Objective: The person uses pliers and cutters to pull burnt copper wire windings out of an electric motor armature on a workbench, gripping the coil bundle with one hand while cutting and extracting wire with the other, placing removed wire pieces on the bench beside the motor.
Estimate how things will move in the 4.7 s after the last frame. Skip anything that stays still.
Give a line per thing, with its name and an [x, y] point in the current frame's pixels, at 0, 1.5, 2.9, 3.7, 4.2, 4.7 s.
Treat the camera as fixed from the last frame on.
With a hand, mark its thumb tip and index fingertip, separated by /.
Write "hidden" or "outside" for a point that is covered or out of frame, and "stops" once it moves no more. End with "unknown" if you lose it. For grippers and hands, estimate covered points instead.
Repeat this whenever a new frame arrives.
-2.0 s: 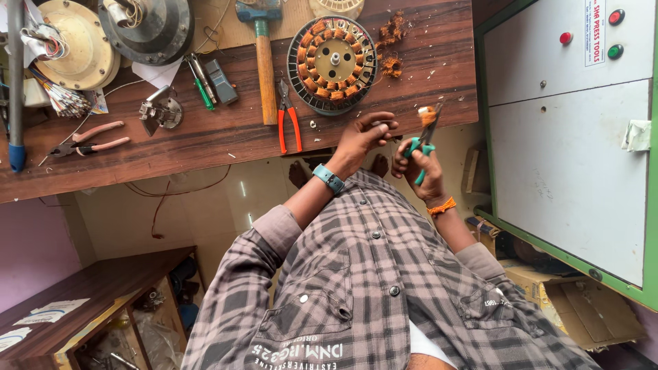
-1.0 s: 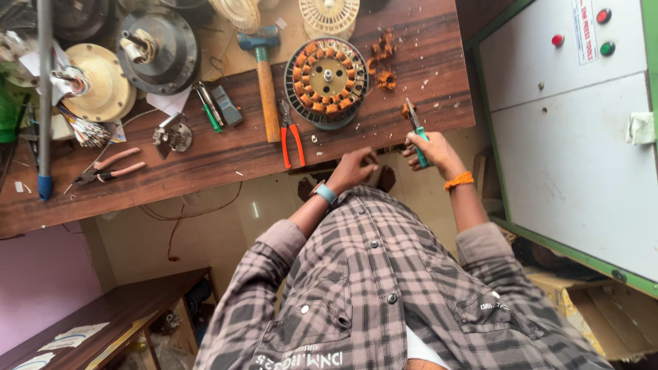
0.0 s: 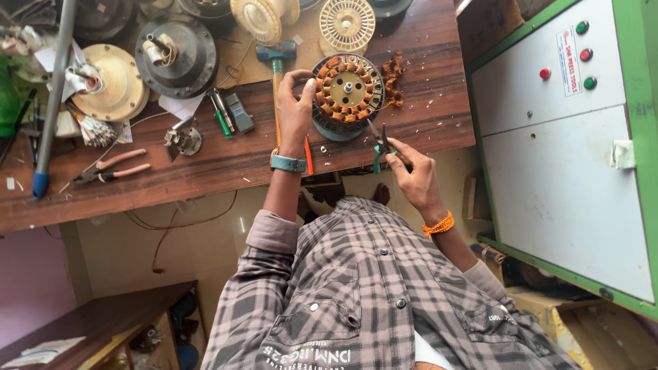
green-handled pliers: [381, 145] [377, 136] [379, 145] [419, 141] [421, 111] [386, 138]
copper coil piece: hidden [371, 111] [367, 109] [410, 115] [413, 81] [414, 82]
left hand: [312, 79]/[311, 73] [340, 76]/[325, 59] [336, 75]/[320, 59] [336, 76]/[318, 61] [326, 84]/[306, 81] [303, 77]/[290, 66]
right hand: [388, 155]/[388, 136] [375, 149]/[369, 131] [372, 141]/[366, 148] [409, 140]/[407, 145] [419, 102]/[426, 92] [392, 149]/[394, 129]

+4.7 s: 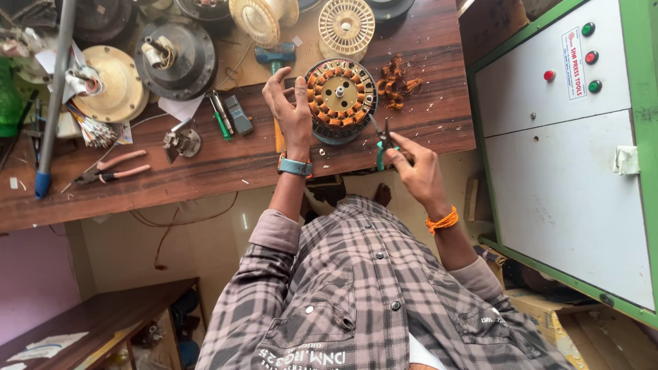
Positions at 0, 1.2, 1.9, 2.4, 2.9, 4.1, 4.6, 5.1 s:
green-handled pliers: [385, 142] [374, 130] [371, 132] [376, 143] [355, 136] [391, 133] [387, 135] [379, 134]
left hand: [301, 80]/[288, 69] [339, 77]/[322, 58] [335, 75]/[317, 61] [336, 75]/[319, 58] [333, 73]/[317, 57] [314, 96]/[305, 84] [329, 72]/[317, 68] [338, 81]/[326, 58]
right hand: [390, 153]/[393, 133] [376, 138]/[377, 112] [370, 138]/[369, 136] [376, 147]/[357, 140] [352, 146]/[356, 149] [395, 140]/[394, 121] [389, 139]/[391, 119] [381, 141]/[380, 122]

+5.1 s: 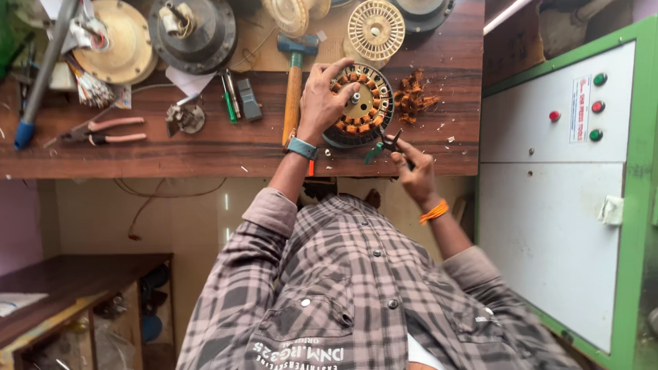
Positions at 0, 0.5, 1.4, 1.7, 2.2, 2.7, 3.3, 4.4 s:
green-handled pliers: [388, 145] [384, 140] [375, 152] [416, 146] [409, 138] [397, 143] [393, 127] [394, 144]
motor armature with copper windings: [356, 101] [356, 98] [353, 98] [354, 100] [347, 93] [348, 92] [348, 91] [352, 87]
copper coil piece: hidden [378, 116] [372, 125] [414, 107] hidden hidden hidden hidden
left hand: [357, 85]/[349, 59] [356, 84]/[348, 59] [349, 79]/[341, 61] [349, 80]/[341, 64] [327, 76]/[308, 61] [337, 76]/[322, 63] [340, 74]/[318, 48] [344, 74]/[331, 51]
right hand: [389, 152]/[391, 133] [390, 141]/[392, 121] [369, 155]/[374, 145] [403, 142]/[413, 144] [412, 146]/[416, 129] [399, 150]/[401, 131] [403, 140]/[404, 125] [394, 139]/[378, 151]

